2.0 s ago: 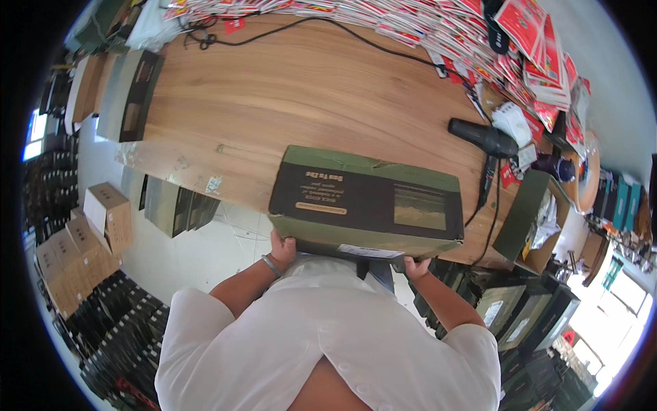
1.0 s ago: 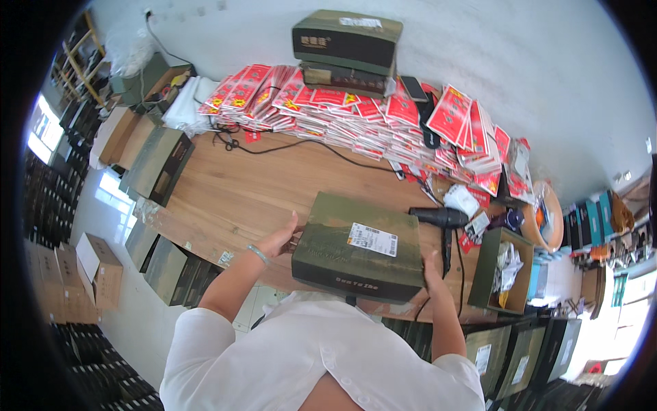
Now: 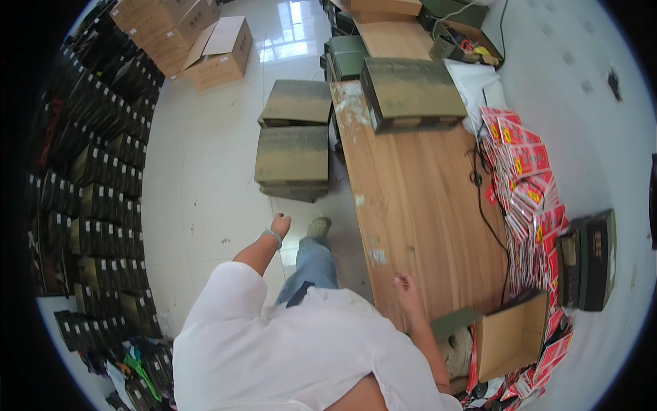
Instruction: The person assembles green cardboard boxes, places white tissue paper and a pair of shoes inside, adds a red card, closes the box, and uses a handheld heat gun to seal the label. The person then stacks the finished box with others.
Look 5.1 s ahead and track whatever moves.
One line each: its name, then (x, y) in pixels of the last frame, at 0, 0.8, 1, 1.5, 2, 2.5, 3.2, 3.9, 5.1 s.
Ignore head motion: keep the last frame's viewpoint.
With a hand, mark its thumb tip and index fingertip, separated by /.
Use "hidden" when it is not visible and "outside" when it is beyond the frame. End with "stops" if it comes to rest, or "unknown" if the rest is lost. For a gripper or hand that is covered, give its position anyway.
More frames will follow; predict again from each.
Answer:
plain green shoebox: (293, 156) (299, 154) (312, 164) (310, 164) (300, 165) (305, 150) (431, 229) (435, 258) (474, 235)
left hand: (288, 216)/(282, 212) (260, 179)/(259, 188) (265, 178)/(259, 188) (285, 185)/(271, 183) (260, 190)/(266, 192) (238, 160)/(239, 156) (412, 195)/(405, 174) (412, 194)/(400, 201) (410, 188)/(421, 180)
right hand: (396, 278)/(397, 272) (302, 176)/(303, 180) (331, 175)/(347, 176) (342, 180)/(363, 187) (334, 174)/(343, 177) (347, 214)/(359, 211) (426, 256)/(436, 263) (436, 317)/(425, 301) (517, 263)/(515, 267)

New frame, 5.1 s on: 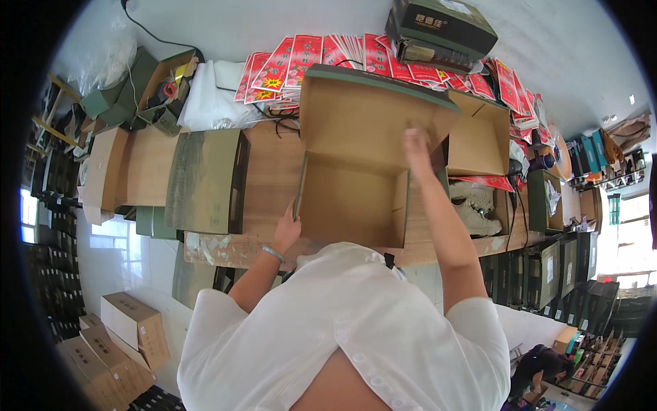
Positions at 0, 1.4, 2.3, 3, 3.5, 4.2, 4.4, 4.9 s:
plain green shoebox: (361, 164) (346, 162) stops
white tissue paper sheet: hidden hidden (452, 226) (452, 109) (400, 191) (347, 177) (345, 171) (346, 145)
tan boot: (475, 220) (479, 222) (515, 220) (476, 225) stops
left hand: (299, 215)/(293, 199) (448, 212)/(450, 198) (445, 237)/(441, 228) (426, 120)/(401, 97) (338, 257)/(338, 247) (316, 215)/(321, 201) (320, 211)/(319, 205) (301, 240)/(306, 226)
right hand: (406, 130)/(408, 125) (438, 212)/(441, 199) (522, 197)/(519, 199) (474, 194)/(481, 178) (451, 142)/(435, 134) (388, 151)/(409, 138) (376, 159)/(388, 145) (390, 62)/(392, 60)

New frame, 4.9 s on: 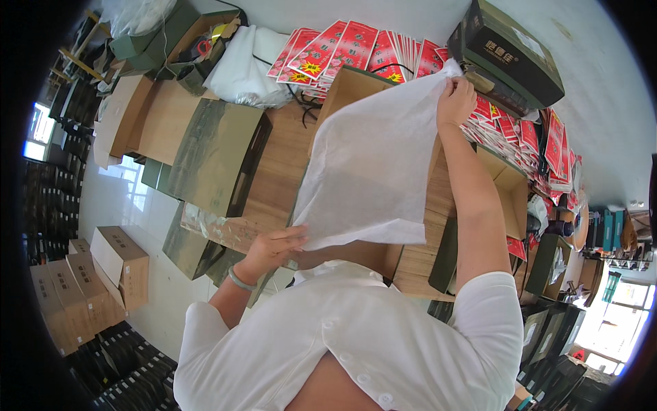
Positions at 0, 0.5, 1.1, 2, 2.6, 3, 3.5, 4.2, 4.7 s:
white tissue paper sheet: (372, 164) (370, 167) (361, 185) stops
left hand: (295, 249)/(305, 238) (311, 242)/(315, 236) (306, 251)/(310, 247) (325, 236)/(337, 205) (331, 208)/(331, 181) (326, 224)/(331, 188) (321, 247)/(334, 205) (338, 253)/(344, 236) (337, 243)/(338, 230)
right hand: (446, 83)/(450, 82) (415, 139)/(413, 119) (350, 181)/(357, 154) (344, 245)/(358, 213) (360, 231)/(372, 200) (358, 236)/(375, 207) (357, 260)/(370, 223) (370, 255)/(361, 241) (377, 249)/(374, 240)

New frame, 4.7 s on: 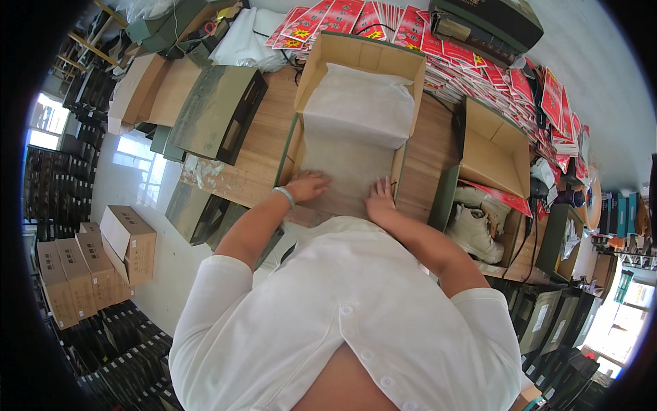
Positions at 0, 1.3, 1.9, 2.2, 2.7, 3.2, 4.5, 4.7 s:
tan boot: (475, 234) (475, 234) (475, 234) (475, 234) (460, 236) (471, 233) (314, 169) (314, 165)
left hand: (325, 195)/(328, 184) (335, 180)/(335, 147) unknown
right hand: (367, 204)/(366, 196) (357, 211)/(360, 192) (360, 185)/(371, 152) (356, 183)/(375, 152) (466, 261)/(491, 234) (475, 256)/(491, 232) (342, 203)/(359, 159) (335, 199)/(354, 159)

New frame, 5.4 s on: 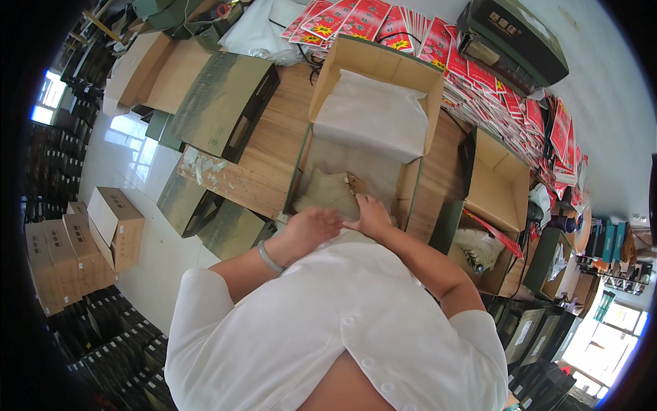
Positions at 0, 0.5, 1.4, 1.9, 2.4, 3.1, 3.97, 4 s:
tan boot: (328, 197) (335, 200) (333, 197) (343, 199) (340, 196) (330, 197) stops
tan boot: (479, 248) (479, 248) (494, 249) (375, 162) (364, 164) stops
small red and white card: hidden hidden hidden (489, 246) (489, 246) (489, 246) (469, 250) (463, 247)
left hand: (317, 204)/(337, 209) (333, 211)/(340, 201) (332, 208)/(337, 202) (337, 210)/(343, 203) (339, 213)/(343, 204) (356, 200)/(354, 196) stops
right hand: (346, 226)/(358, 196) (401, 210)/(408, 196) (491, 255)/(509, 240) (369, 170)/(396, 148) (348, 169)/(367, 152) (449, 217)/(463, 205) (467, 250)/(467, 254) (462, 249)/(463, 253)

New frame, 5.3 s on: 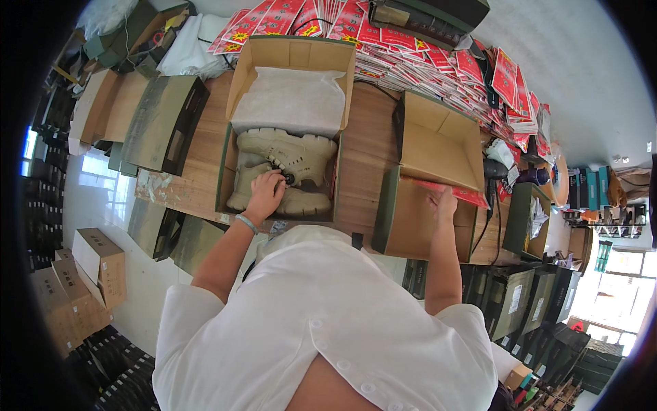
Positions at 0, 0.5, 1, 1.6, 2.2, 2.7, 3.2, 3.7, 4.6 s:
white tissue paper sheet: (288, 106) (288, 106) (288, 106) (288, 106) (290, 105) (283, 99) (272, 170) (285, 173) (279, 178)
long red insole packet: (455, 192) (379, 161) (291, 172) (300, 171) (281, 175) stops
left hand: (283, 185)/(282, 179) (305, 171)/(307, 149) (275, 187)/(278, 171) (261, 200)/(268, 210) (286, 199)/(290, 179) (256, 176)/(256, 166) (218, 154)/(245, 169) (249, 194)/(245, 200) (255, 221)/(250, 214)
right hand: (450, 183)/(439, 186) (387, 184)/(382, 178) (302, 190)/(301, 175) (323, 162)/(325, 159) (327, 98)/(335, 86) (314, 81)/(319, 69) (322, 227)/(307, 221) (358, 204)/(354, 198) (295, 234)/(300, 222)

